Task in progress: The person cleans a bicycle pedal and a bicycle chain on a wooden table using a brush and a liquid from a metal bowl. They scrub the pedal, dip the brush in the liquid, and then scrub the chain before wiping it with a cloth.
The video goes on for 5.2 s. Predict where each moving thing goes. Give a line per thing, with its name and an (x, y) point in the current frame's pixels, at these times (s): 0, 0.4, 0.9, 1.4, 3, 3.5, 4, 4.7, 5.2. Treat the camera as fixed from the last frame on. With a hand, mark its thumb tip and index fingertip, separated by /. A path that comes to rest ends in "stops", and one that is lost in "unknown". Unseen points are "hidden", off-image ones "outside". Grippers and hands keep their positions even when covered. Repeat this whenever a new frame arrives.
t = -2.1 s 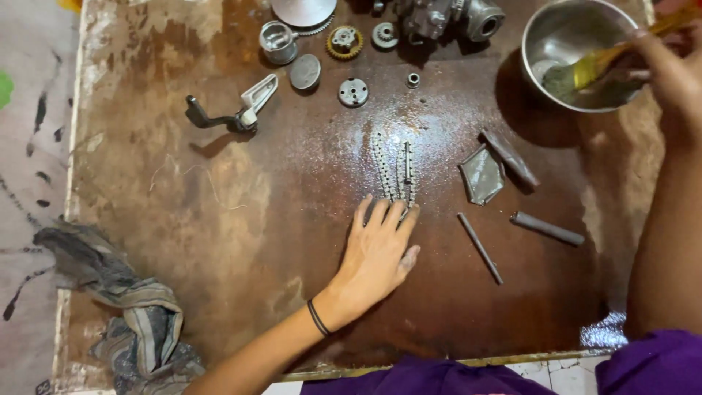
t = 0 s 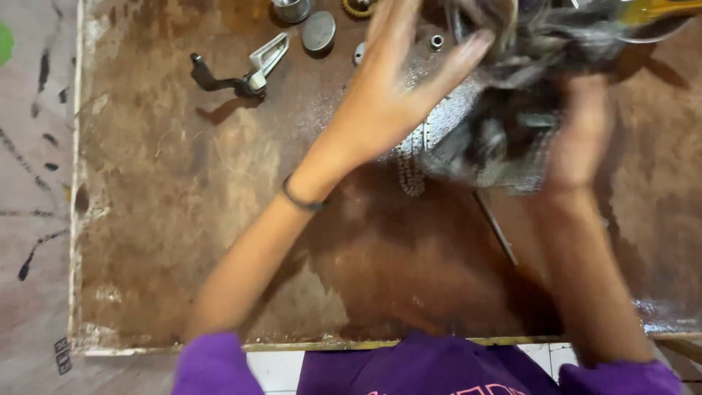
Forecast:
dirty grey striped cloth: (521, 99) (543, 143) (448, 177) (462, 97) (472, 81) (474, 190) (565, 71) (527, 70) (504, 134)
metal bicycle chain: (411, 162) (415, 162) (381, 157) (380, 142) (398, 118) (478, 62) (490, 182) (483, 81) (479, 15)
right hand: (588, 79)/(554, 45) (566, 122)/(618, 101) (416, 199)/(429, 188) (470, 71)/(475, 55) (456, 64)/(467, 18) (488, 178)/(473, 147) (576, 31)/(561, 16) (522, 47)/(521, 34) (522, 119)/(497, 113)

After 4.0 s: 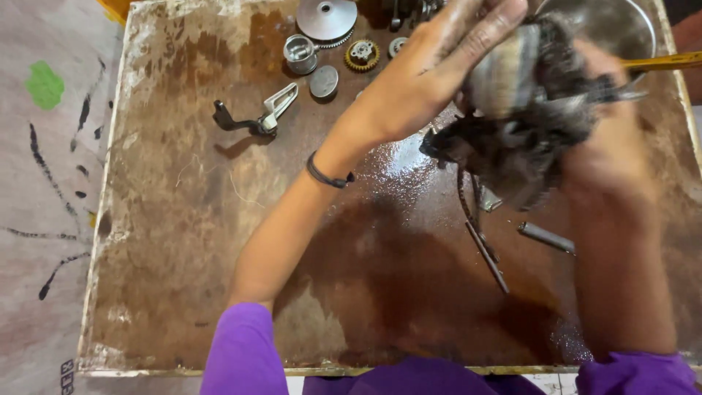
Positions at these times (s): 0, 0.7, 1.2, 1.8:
dirty grey striped cloth: (524, 108) (495, 109) (484, 163) (504, 138)
metal bicycle chain: (467, 192) (458, 115) (453, 68) hidden
left hand: (493, 28)/outside outside/(447, 14) outside (491, 43)/(519, 13)
right hand: (525, 76)/(513, 66) (486, 88)/(484, 79) (490, 141)/(472, 141) (513, 128)/(496, 101)

